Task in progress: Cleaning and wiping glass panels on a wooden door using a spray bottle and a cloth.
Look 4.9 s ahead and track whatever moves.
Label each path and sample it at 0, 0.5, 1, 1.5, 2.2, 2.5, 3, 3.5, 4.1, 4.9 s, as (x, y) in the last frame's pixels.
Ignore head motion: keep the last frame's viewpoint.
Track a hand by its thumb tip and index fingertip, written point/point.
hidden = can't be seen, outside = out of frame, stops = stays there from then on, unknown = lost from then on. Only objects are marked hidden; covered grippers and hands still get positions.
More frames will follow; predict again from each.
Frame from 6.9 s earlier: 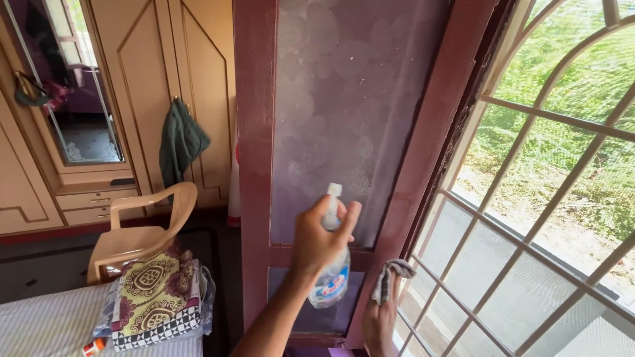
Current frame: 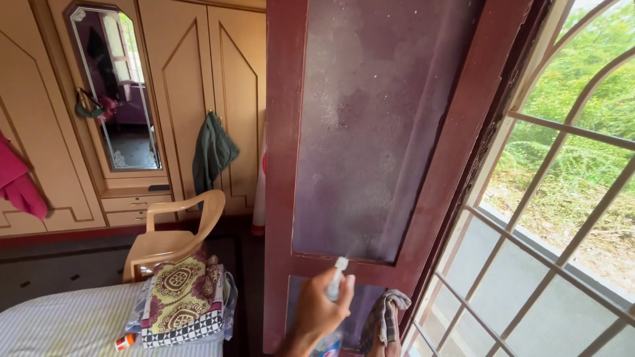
clear spray bottle with blue label: (330, 322) (330, 198) (271, 326) outside (279, 281) (279, 247) (291, 229) (336, 250) (400, 288) (392, 327)
grey striped cleaning cloth: hidden hidden (371, 312) (300, 284) (318, 167) (327, 65) outside outside (569, 49) (472, 255)
left hand: (353, 276)/(347, 289) (356, 124)/(348, 144) (282, 256)/(281, 271) (281, 302)/(277, 315) (293, 247)/(288, 256) (293, 214)/(288, 224) (306, 200)/(305, 205) (351, 220)/(350, 223) (408, 240)/(406, 249) (396, 279)/(396, 287)

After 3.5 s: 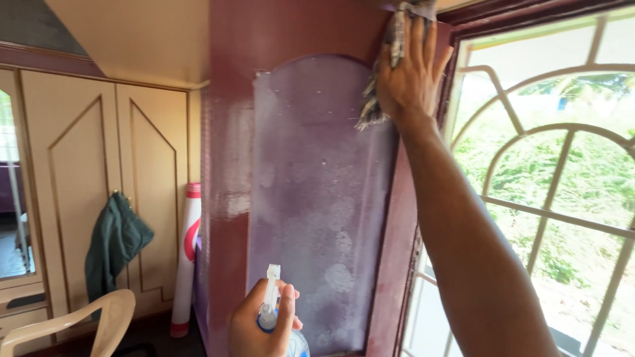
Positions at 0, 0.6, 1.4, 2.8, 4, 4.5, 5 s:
clear spray bottle with blue label: (281, 325) (348, 349) outside outside outside outside outside
grey striped cleaning cloth: (399, 55) (435, 122) (403, 293) outside (302, 309) (360, 314) (350, 192)
left hand: (292, 290)/(291, 292) (347, 297)/(347, 305) (343, 337)/(344, 345) outside outside outside outside
right hand: (385, 47)/(407, 14) (421, 122)/(450, 99) (388, 296)/(406, 281) outside/(277, 342) (278, 340)/(277, 305) (336, 336)/(339, 303) (319, 208)/(329, 175)

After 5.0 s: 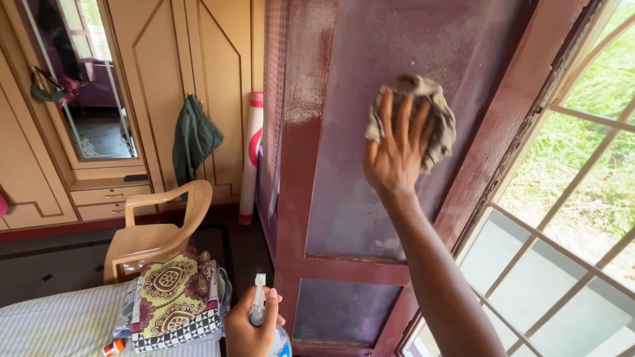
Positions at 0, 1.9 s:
clear spray bottle with blue label: (270, 329) (314, 290)
grey striped cleaning cloth: (412, 119) (497, 33)
left hand: (274, 290)/(275, 299) (329, 280)/(328, 288)
right hand: (374, 134)/(391, 97) (454, 48)/(492, 7)

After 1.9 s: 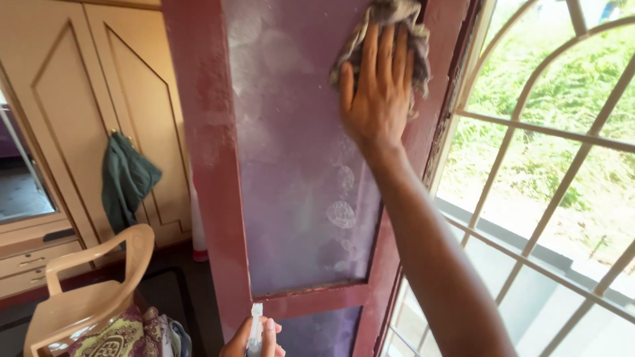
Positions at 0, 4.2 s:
clear spray bottle with blue label: (256, 335) outside
grey striped cleaning cloth: (385, 48) (281, 123)
left hand: (271, 320)/(273, 328) outside
right hand: (349, 65)/(376, 22) (236, 147)/(236, 105)

